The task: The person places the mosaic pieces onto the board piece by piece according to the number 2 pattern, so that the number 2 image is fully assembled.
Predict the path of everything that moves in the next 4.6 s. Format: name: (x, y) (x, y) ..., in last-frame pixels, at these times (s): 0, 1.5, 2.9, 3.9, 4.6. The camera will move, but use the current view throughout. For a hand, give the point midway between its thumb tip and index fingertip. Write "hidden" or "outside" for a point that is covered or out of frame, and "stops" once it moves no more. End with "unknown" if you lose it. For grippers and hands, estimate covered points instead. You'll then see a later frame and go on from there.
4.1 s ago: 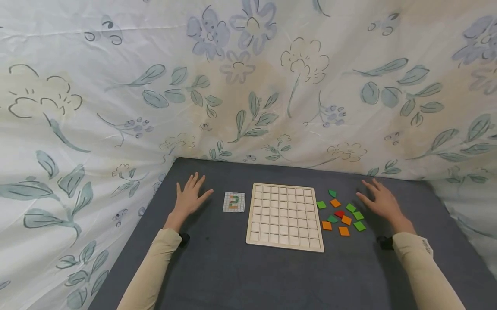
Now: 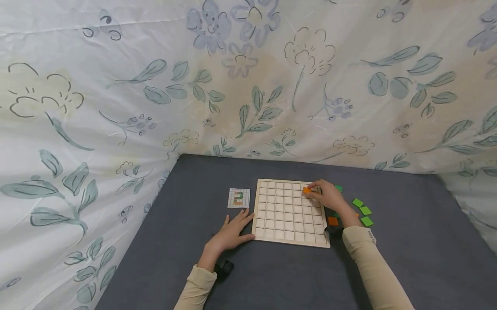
orange square tile: (307, 190) (283, 190) (279, 192) stops
right hand: (310, 192) (286, 192) (283, 192) (301, 190) (317, 193)

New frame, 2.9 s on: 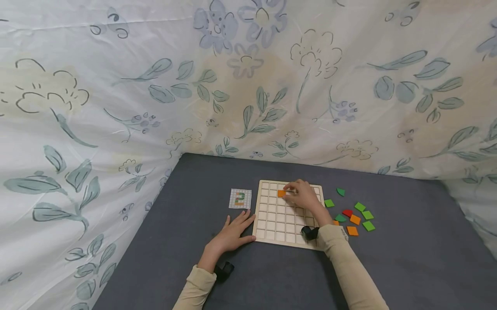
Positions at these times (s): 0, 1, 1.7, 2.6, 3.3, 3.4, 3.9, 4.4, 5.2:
light green square tile: (329, 203) (329, 203) (329, 203) (329, 203) (329, 204) (329, 204) (327, 199) (316, 197) (300, 193)
right hand: (285, 194) (304, 192) (319, 196) (333, 203) (334, 205) (335, 205) (333, 201) (322, 198) (304, 195)

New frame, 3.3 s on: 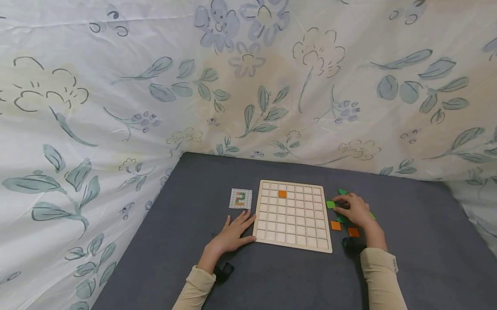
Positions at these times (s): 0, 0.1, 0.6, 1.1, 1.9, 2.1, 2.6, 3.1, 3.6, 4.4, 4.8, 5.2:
light green square tile: (331, 204) (331, 204) (329, 200) (318, 197) (301, 193) (298, 194) (293, 194) stops
right hand: (336, 205) (337, 205) (335, 201) (323, 198) (306, 195) (303, 195) (298, 195) (296, 196) (295, 196) (307, 195) (318, 194) (324, 194)

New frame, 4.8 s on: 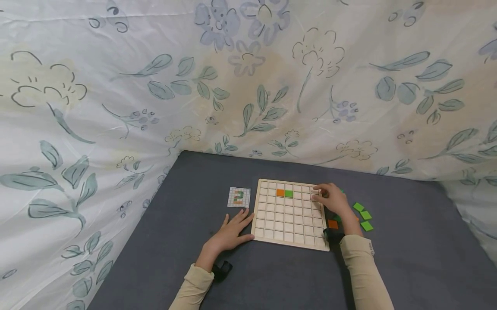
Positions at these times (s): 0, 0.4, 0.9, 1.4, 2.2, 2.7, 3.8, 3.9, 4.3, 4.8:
right hand: (316, 193) (322, 193) (330, 193) (336, 193) (337, 192) stops

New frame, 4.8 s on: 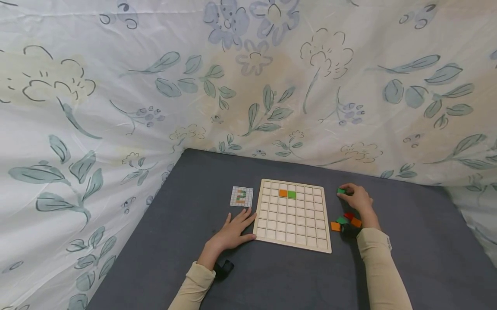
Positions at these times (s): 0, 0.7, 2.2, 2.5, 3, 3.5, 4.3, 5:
dark green rounded tile: (341, 191) (332, 190) (306, 193) (303, 195) stops
right hand: (342, 191) (333, 190) (307, 195) stops

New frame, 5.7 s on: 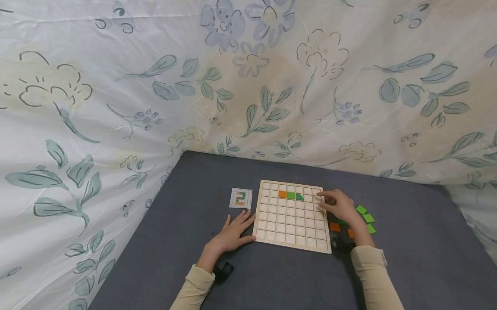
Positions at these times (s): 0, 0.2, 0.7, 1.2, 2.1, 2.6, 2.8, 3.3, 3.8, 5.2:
light green square tile: (361, 210) (361, 210) (361, 210) (361, 210) (361, 210) (361, 208) (362, 208) (353, 207) (340, 207) (314, 206)
right hand: (321, 201) (327, 201) (338, 204) (348, 206) (363, 210) (365, 211) (365, 211) (357, 209) (344, 208) (317, 206)

